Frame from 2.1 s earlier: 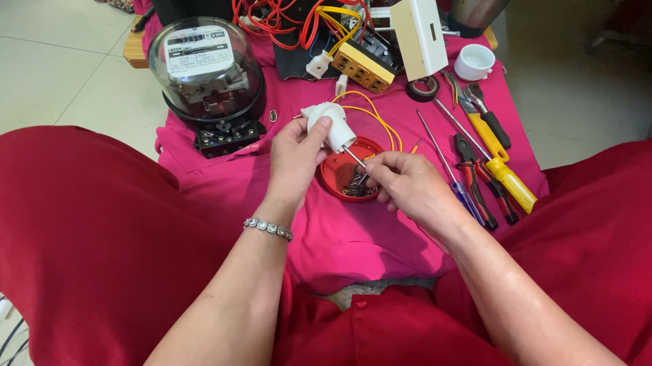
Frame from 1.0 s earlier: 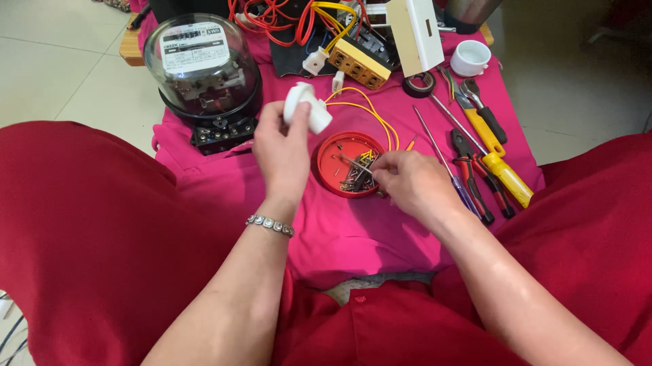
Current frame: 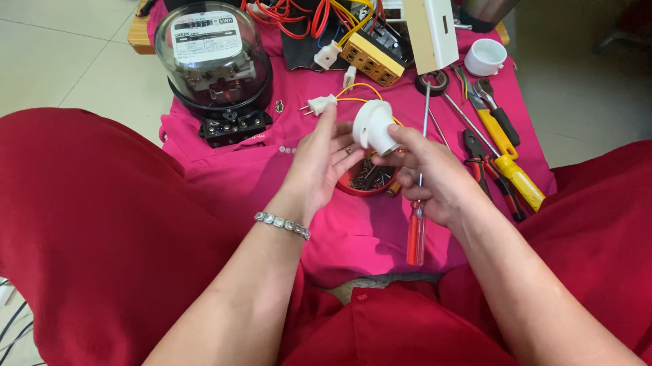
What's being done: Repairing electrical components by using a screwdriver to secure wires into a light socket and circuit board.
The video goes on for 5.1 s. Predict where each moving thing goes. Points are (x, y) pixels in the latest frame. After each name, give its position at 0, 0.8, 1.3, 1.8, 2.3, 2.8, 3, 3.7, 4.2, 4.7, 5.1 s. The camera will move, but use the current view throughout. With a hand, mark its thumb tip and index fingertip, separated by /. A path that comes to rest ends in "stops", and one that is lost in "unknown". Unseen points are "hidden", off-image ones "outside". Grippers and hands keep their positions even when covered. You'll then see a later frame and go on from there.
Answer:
white light bulb socket: (376, 127) (398, 118) (395, 119) (386, 124) (334, 78) (350, 113) (344, 118) (361, 106) (377, 112) (489, 102) (490, 103)
red-handled screwdriver: (421, 175) (439, 168) (437, 169) (430, 170) (429, 138) (428, 132) (411, 134) (413, 144) (427, 145) (501, 149) (511, 147)
left hand: (330, 99)/(353, 121) (318, 140)/(339, 138) (338, 153)/(351, 139) (367, 110)/(363, 87) (309, 82)/(330, 85) (325, 97)/(334, 107) (332, 107)/(330, 108) (352, 102)/(346, 101) (380, 146)/(379, 86) (344, 126)/(343, 83) (325, 123)/(328, 102)
right hand: (386, 123)/(390, 144) (411, 118)/(415, 137) (409, 119)/(414, 136) (402, 119)/(401, 140) (417, 72)/(392, 96) (394, 82)/(384, 91) (361, 117)/(373, 109) (368, 128)/(381, 112) (386, 111)/(392, 115) (496, 111)/(493, 116) (499, 116)/(502, 110)

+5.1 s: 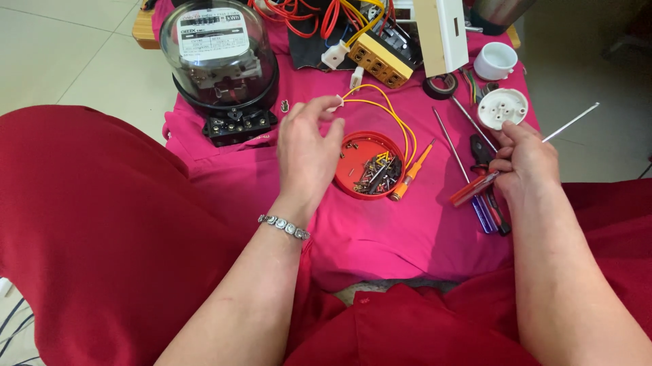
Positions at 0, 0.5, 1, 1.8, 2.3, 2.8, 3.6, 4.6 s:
white light bulb socket: (502, 110) (482, 110) stops
red-handled screwdriver: (522, 156) (499, 178) (430, 167) (399, 165) (429, 146) (409, 138) (409, 178) (410, 182)
left hand: (335, 125)/(338, 103) (339, 147)/(344, 145) (353, 152)/(355, 149) (321, 114)/(320, 111) (320, 107)/(323, 105) (330, 118)/(330, 112) (331, 125)/(331, 116) (322, 124)/(330, 116)
right hand: (511, 123)/(513, 117) (505, 107)/(485, 111) (418, 149)/(414, 141) (386, 158)/(380, 153) (432, 141)/(425, 123) (412, 138)/(398, 122) (412, 183)/(398, 172) (407, 184)/(394, 173)

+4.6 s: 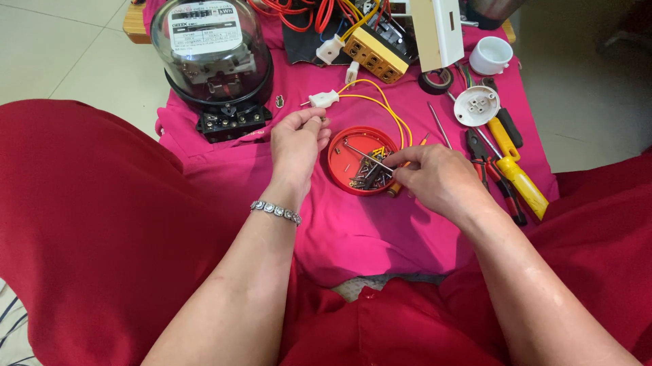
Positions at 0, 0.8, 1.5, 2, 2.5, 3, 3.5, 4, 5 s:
red-handled screwdriver: (402, 176) (406, 174) (408, 171) (408, 164) (405, 167) (407, 168) (406, 170) (414, 166) (425, 155)
small brass terminal: (322, 120) (322, 118) (325, 120) (329, 118) (334, 119) (336, 119) (336, 114) (339, 110) (380, 142)
tiny metal screw: (344, 142) (349, 141) (353, 137) (343, 114) (338, 113) (339, 115) (336, 109) hidden hidden
left hand: (315, 120)/(323, 111) (317, 120)/(319, 113) (317, 119)/(321, 112) (324, 118)/(327, 111) (330, 121)/(334, 115) (331, 117)/(337, 110) (333, 112)/(337, 107) (334, 109)/(337, 107) (376, 140)/(380, 137)
right hand: (400, 178)/(387, 168) (407, 177)/(394, 169) (407, 174)/(397, 161) (400, 160)/(391, 146) (396, 160)/(387, 146) (396, 160)/(387, 148) (397, 160)/(386, 149) (403, 146)/(393, 143) (396, 143)/(395, 144)

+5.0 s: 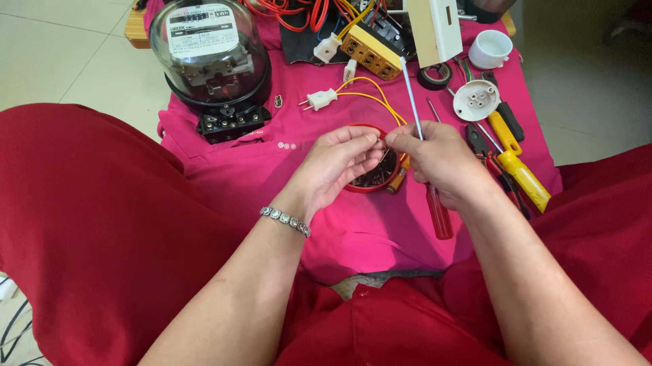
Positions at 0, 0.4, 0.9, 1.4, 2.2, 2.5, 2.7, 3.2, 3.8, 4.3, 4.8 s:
red-handled screwdriver: (424, 150) (421, 147) (421, 149) (419, 151) (418, 147) (416, 149) (415, 147) (410, 148) (409, 151) (413, 149) (417, 144)
left hand: (375, 137)/(379, 134) (372, 132)/(377, 128) (374, 134)/(378, 131) (372, 134)/(377, 131) (372, 138)/(375, 132) (372, 140)/(376, 134) (375, 142)/(378, 136) (380, 152)/(383, 145) (380, 150)/(379, 143) (376, 143)/(376, 141) (375, 136)/(376, 136)
right hand: (395, 139)/(393, 140) (389, 137)/(390, 140) (389, 136)/(391, 141) (389, 137)/(388, 145) (389, 150)/(388, 146) (391, 153)/(390, 150) (393, 154)/(392, 152) (391, 157)/(397, 161) (386, 161)/(391, 165) (388, 155)/(386, 154) (391, 149)/(388, 148)

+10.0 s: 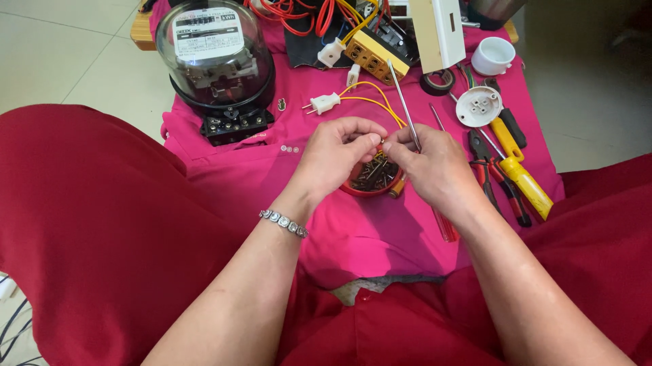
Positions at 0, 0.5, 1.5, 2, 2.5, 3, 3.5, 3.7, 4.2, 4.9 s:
small brass terminal: (383, 141) (383, 143) (383, 140) (377, 131) (370, 129) (372, 133) (372, 136) (373, 136) stops
left hand: (374, 139)/(380, 129) (374, 142)/(382, 133) (375, 138)/(382, 130) (369, 130)/(375, 122) (363, 126)/(369, 123) (365, 128)/(373, 126) (368, 127)/(374, 129) (369, 128)/(373, 133) (370, 129)/(375, 132) (375, 133)/(372, 130)
right hand: (390, 152)/(389, 153) (391, 153)/(388, 155) (391, 144)/(385, 151) (392, 135)/(388, 136) (386, 134)/(388, 131) (383, 134)/(385, 132) (381, 139)/(383, 137) (381, 141)/(382, 139) stops

